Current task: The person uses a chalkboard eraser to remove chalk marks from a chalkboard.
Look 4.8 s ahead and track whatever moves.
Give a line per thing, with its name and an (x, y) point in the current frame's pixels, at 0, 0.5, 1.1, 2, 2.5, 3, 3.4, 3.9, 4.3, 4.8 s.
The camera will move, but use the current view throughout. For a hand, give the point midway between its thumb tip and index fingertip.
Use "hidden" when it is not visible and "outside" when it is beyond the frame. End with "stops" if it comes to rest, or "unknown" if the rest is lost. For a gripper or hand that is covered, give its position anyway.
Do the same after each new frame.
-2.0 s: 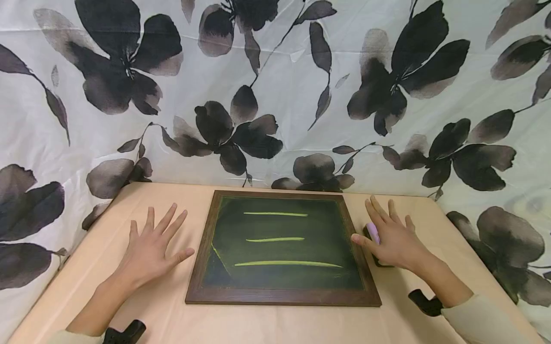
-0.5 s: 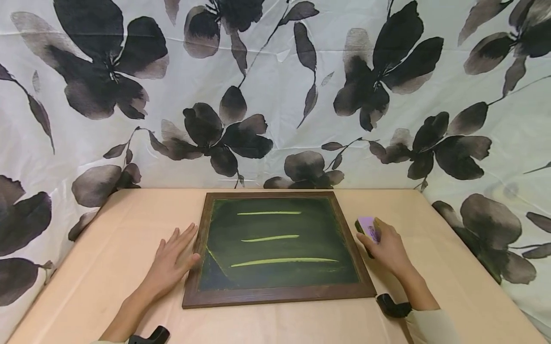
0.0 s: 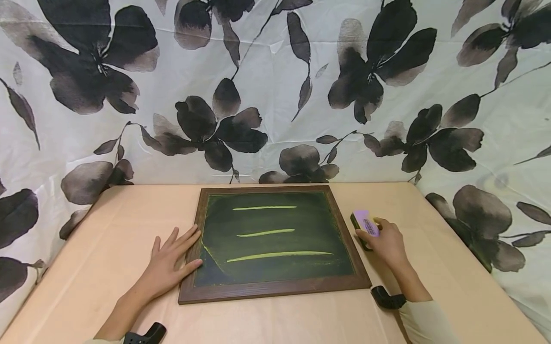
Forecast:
purple and yellow chalkboard eraser: (366, 227) (368, 226) (329, 204) (305, 202) (286, 201) (256, 199) (238, 200) (234, 206) (266, 201) (306, 199)
right hand: (374, 225) (376, 224) (337, 204) (311, 203) (292, 204) (261, 202) (243, 205) (240, 207) (272, 203) (312, 200)

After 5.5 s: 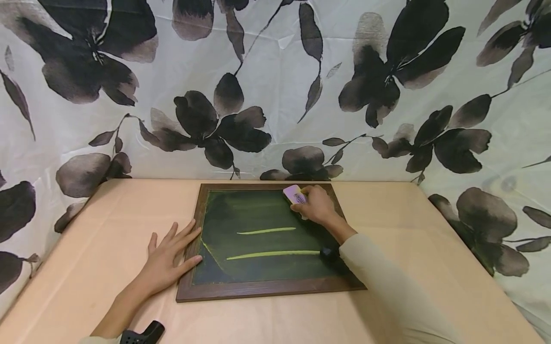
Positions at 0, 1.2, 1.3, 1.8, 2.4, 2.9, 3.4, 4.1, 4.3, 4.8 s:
purple and yellow chalkboard eraser: (297, 198) (224, 210) (224, 211) (286, 204) (321, 218) (306, 219) (274, 220) (222, 226) (221, 228) (271, 222)
right hand: (302, 199) (231, 212) (230, 213) (291, 206) (329, 220) (313, 224) (281, 226) (230, 235) (229, 235) (278, 228)

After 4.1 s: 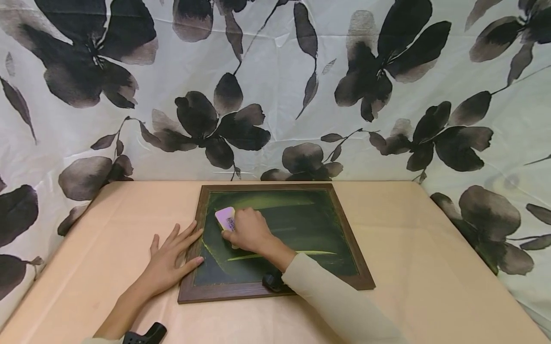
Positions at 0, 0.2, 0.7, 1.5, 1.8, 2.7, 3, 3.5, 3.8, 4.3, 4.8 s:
purple and yellow chalkboard eraser: (228, 223) (227, 225) (275, 216) (322, 212) (307, 213) (228, 214) (225, 224) (295, 225) (326, 231) (333, 239) (327, 241)
right hand: (236, 230) (236, 231) (282, 222) (329, 216) (313, 217) (236, 218) (235, 226) (301, 223) (333, 230) (340, 238) (333, 248)

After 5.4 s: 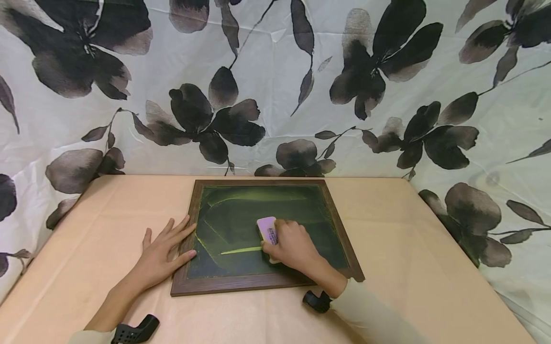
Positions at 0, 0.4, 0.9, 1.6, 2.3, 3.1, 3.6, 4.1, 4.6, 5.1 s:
purple and yellow chalkboard eraser: (269, 235) (224, 237) (219, 239) (308, 231) (318, 230) (226, 232) (211, 253) (210, 265) (276, 238) (361, 213)
right hand: (276, 241) (232, 240) (225, 239) (311, 230) (321, 228) (232, 235) (216, 254) (217, 267) (279, 238) (365, 207)

